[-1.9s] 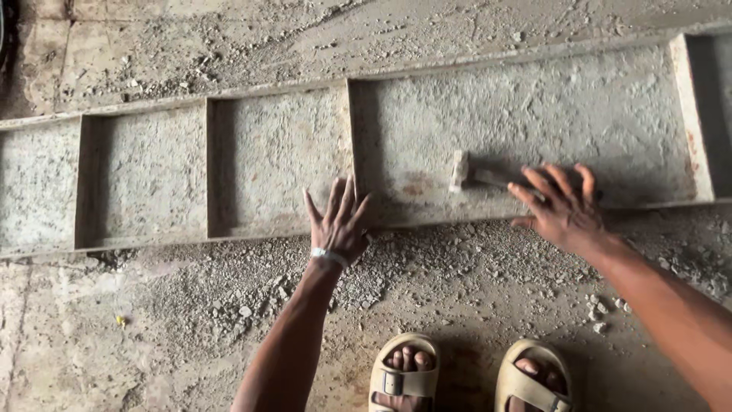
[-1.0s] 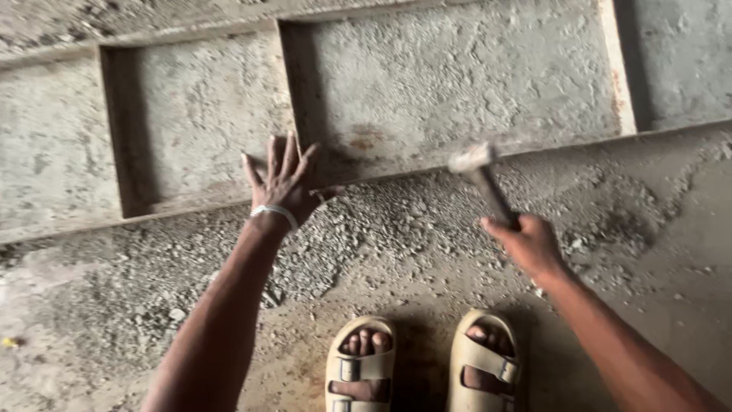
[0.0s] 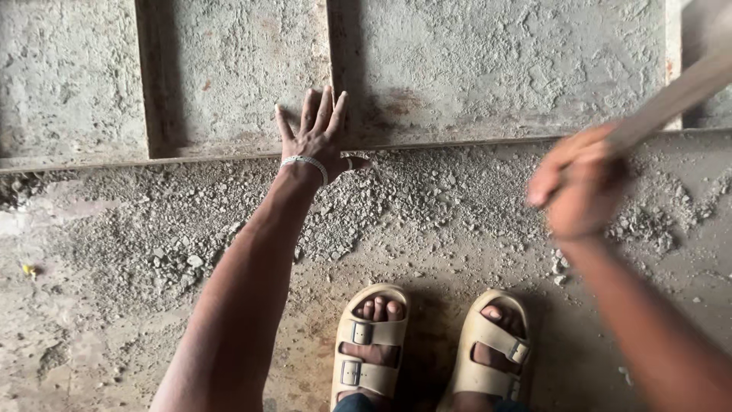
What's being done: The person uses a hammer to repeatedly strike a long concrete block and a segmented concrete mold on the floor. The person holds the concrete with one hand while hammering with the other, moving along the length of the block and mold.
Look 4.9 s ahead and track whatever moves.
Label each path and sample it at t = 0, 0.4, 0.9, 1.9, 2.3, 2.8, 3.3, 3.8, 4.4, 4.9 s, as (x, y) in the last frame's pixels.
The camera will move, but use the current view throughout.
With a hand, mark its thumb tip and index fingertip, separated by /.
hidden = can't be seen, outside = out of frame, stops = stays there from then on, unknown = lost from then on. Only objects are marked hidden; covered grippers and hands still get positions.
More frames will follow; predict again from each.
hammer with dusty head and dark handle: (675, 97) (509, 132) (476, 180) (600, 154) (549, 163) (608, 141) (566, 146) (542, 170) (501, 152) (551, 101)
left hand: (373, 167)/(344, 91) (375, 164)/(346, 91) (367, 158)/(348, 90) (376, 144)/(343, 91) (373, 143)/(342, 92) (374, 143)/(344, 94) (374, 140)/(342, 92) (375, 138)/(345, 90) (368, 156)/(343, 89) (369, 157)/(346, 89)
right hand: (564, 161)/(541, 172) (506, 176)/(512, 191) (473, 211)/(490, 232) (572, 184)/(577, 198) (546, 184)/(548, 209) (558, 173)/(561, 192) (545, 186)/(554, 199) (524, 206)/(535, 220) (491, 190)/(504, 199) (500, 158)/(508, 184)

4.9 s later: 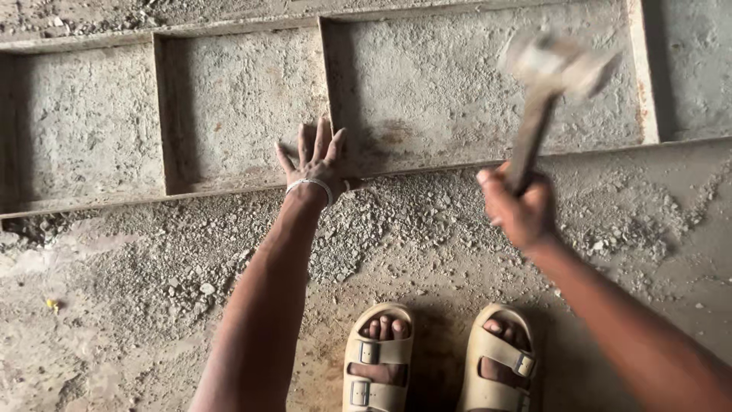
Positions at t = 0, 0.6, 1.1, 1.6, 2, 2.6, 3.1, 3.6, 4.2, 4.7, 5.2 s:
hammer with dusty head and dark handle: (531, 132) (504, 147) (460, 170) (447, 190) (631, 105) (641, 139) (530, 179) (524, 183) outside outside (544, 9)
left hand: (366, 190)/(341, 128) (361, 186)/(339, 126) (361, 183)/(323, 117) (361, 184)/(323, 117) (360, 180)/(323, 117) (362, 184)/(322, 118) (361, 181)/(322, 116) (360, 176)/(320, 110) (362, 175)/(320, 112) (354, 177)/(319, 113) (352, 177)/(314, 116)
right hand: (488, 186)/(499, 210) (477, 202)/(489, 218) (463, 206)/(482, 219) (450, 219)/(465, 235) (562, 161)/(566, 175) (583, 181)/(587, 205) (524, 218)/(540, 230) (515, 211)/(526, 225) outside outside/(566, 37) (545, 34)/(551, 72)

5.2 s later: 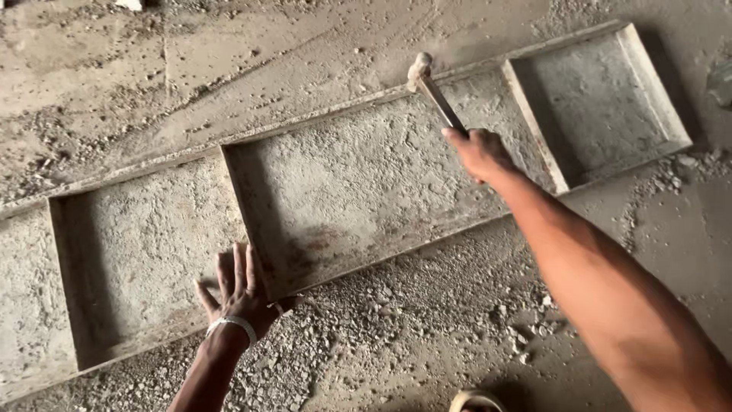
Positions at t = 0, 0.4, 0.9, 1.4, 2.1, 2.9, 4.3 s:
hammer with dusty head and dark handle: (444, 109) (559, 7) (506, 43) (498, 93) (421, 112) (373, 107) (340, 86)
right hand: (450, 130)/(467, 157) (540, 33)/(522, 65) (504, 74)/(512, 110) (497, 116)/(509, 137) (425, 137)/(443, 160) (381, 129)/(401, 146) (344, 113)/(364, 127)

